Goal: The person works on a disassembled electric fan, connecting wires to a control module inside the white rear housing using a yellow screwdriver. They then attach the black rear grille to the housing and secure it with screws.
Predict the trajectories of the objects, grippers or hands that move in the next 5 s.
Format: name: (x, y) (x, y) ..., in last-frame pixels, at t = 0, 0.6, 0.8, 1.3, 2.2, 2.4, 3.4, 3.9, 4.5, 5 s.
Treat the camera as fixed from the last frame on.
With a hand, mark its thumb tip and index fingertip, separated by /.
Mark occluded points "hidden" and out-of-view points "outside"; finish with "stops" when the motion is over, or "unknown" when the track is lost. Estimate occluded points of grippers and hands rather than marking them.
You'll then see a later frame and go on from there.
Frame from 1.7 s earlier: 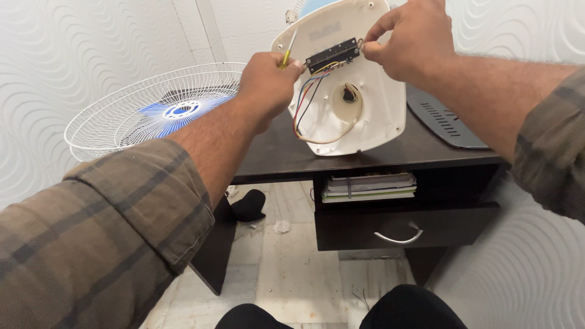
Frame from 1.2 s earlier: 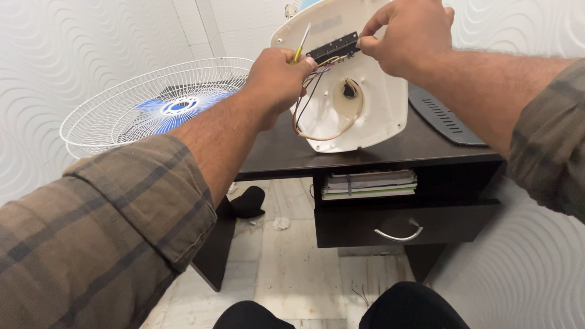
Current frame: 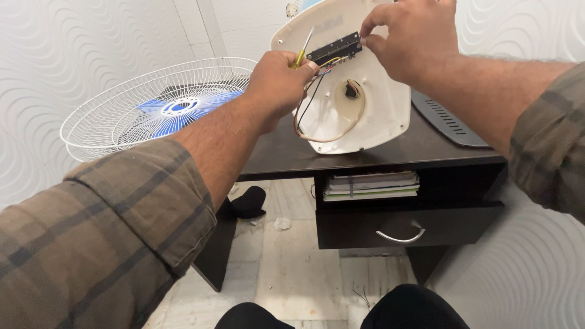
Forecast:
yellow screwdriver: (302, 54) (305, 55) (304, 56) (305, 58) (304, 62) (303, 64) (307, 70) (297, 79) (280, 88) (288, 95)
left hand: (317, 67)/(316, 80) (319, 65)/(317, 81) (319, 66)/(318, 81) (319, 69)/(320, 80) (319, 74)/(319, 84) (318, 75)/(319, 85) (322, 79)/(322, 81) (312, 80)/(311, 76) (293, 87)/(295, 95) (303, 95)/(306, 102)
right hand: (364, 43)/(371, 41) (364, 43)/(369, 37) (370, 44)/(370, 40) (360, 42)/(363, 32) (361, 44)/(365, 34) (365, 47)/(365, 40) (365, 41)/(367, 35) (353, 87)/(367, 31) (356, 100)/(372, 29) (354, 108)/(370, 33)

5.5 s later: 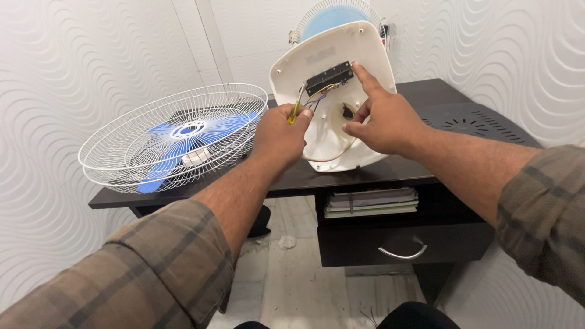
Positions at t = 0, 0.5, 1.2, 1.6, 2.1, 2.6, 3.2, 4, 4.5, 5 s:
yellow screwdriver: (295, 109) (300, 107) (301, 104) (300, 96) (343, 94) (355, 119) (352, 103) (353, 99) stops
left hand: (311, 111)/(311, 121) (315, 112)/(315, 120) (317, 110)/(318, 119) (315, 98)/(318, 100) (345, 114)/(355, 119) (356, 128)/(361, 137) (354, 121)/(355, 125) (356, 117)/(358, 123) (361, 114)/(358, 121) (355, 102)/(355, 117)
right hand: (349, 131)/(362, 62) (348, 130)/(359, 64) (347, 130)/(361, 64) (348, 134)/(363, 64) (341, 98)/(338, 110) (350, 96)/(348, 101) (349, 97)/(351, 103) (354, 91)/(352, 100) (354, 89)/(349, 95) (360, 85)/(349, 93)

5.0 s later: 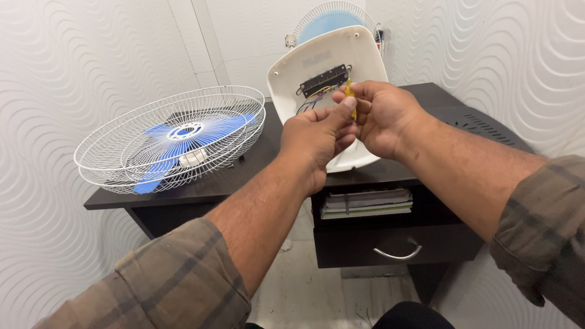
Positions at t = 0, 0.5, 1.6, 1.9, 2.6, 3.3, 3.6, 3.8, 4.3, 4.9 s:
left hand: (351, 102)/(351, 117) (352, 106)/(357, 116) (354, 100)/(327, 99) (340, 89)/(351, 97) (359, 92)/(328, 85) (347, 82)/(351, 92) (352, 86)/(355, 96) (352, 82)/(358, 97) (352, 85)/(357, 93) (358, 84)/(357, 97)
right hand: (356, 84)/(345, 92) (356, 85)/(338, 99) (340, 73)/(344, 91) (350, 78)/(340, 93) (344, 68)/(343, 86) (352, 73)/(345, 84) (342, 73)/(345, 87) (351, 73)/(349, 85) (351, 74)/(345, 81) (340, 70)/(341, 85)

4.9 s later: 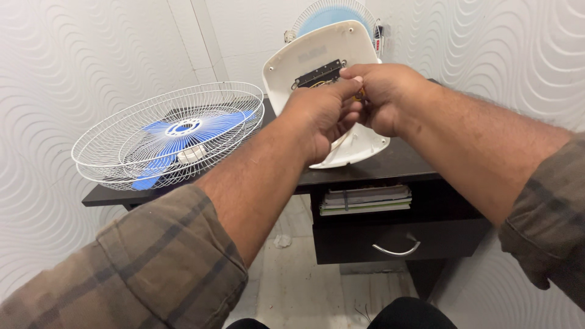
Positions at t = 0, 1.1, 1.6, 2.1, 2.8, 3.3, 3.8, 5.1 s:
left hand: (360, 79)/(359, 92) (360, 77)/(354, 83) (354, 73)/(358, 81) (357, 87)/(359, 100) (361, 89)/(357, 92) (363, 85)/(359, 90) (364, 86)/(359, 91) (353, 76)/(351, 81)
right hand: (342, 65)/(343, 80) (352, 63)/(347, 79) (351, 68)/(346, 78) (346, 78)/(342, 95) (352, 74)/(348, 90) (353, 71)/(348, 86) (351, 73)/(347, 86) (350, 69)/(341, 78)

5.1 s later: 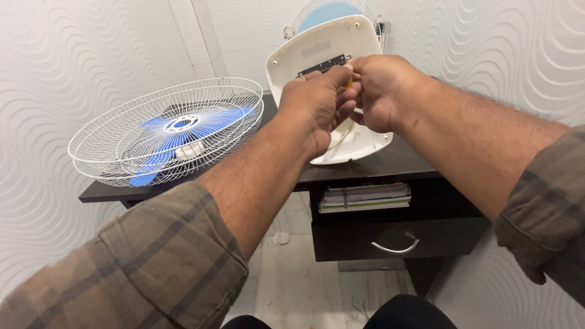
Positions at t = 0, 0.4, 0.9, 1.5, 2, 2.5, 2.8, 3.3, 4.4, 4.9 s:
yellow screwdriver: (350, 82) (347, 83) (302, 77) (262, 143) (272, 155) hidden hidden hidden hidden (271, 157)
bundle of colored wires: hidden hidden (295, 121) (295, 121) (295, 121) (299, 115) (283, 108) (277, 95) stops
left hand: (351, 72)/(349, 77) (350, 72)/(350, 79) (295, 86)/(297, 80) (264, 150)/(261, 149) (284, 163)/(262, 158) (309, 140)/(303, 142) (294, 126)/(273, 127) (287, 116)/(276, 111) (285, 115)/(272, 109) (283, 107)/(281, 109)
right hand: (349, 65)/(339, 74) (347, 64)/(343, 75) (384, 61)/(377, 86) (388, 101)/(389, 122) (383, 129)/(379, 136) (386, 133)/(377, 132) (386, 133)/(375, 133) (382, 133)/(373, 133) (381, 136)/(372, 138) (380, 136)/(370, 137)

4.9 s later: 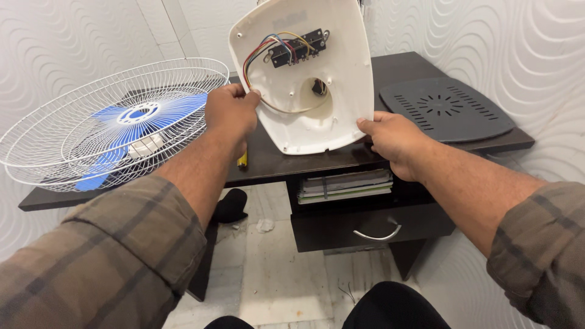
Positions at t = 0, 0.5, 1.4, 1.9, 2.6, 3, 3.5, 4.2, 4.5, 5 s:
black vented cover plate: (439, 106) (439, 106) (439, 106) (439, 106) (434, 117) (427, 67) outside (314, 117) (287, 113) (294, 85)
bundle of colored wires: (247, 79) (247, 79) (259, 101) (258, 106) (258, 106) (258, 106) (258, 106) hidden hidden hidden
left hand: (259, 93)/(258, 97) (262, 97)/(257, 99) (260, 118)/(233, 104) (279, 175)/(261, 148) (275, 170)/(258, 141) (264, 138)/(250, 118) (256, 55)/(270, 68) (280, 136)/(286, 121) (263, 142)/(266, 127) (273, 115)/(265, 96)
right hand: (359, 121)/(349, 123) (358, 119)/(351, 127) (356, 91)/(396, 73) (374, 121)/(392, 106) (441, 157)/(417, 130) (462, 61)/(467, 66) (401, 15)/(384, 12) (356, 110)/(392, 73) (346, 150)/(356, 127) (352, 114)/(370, 88)

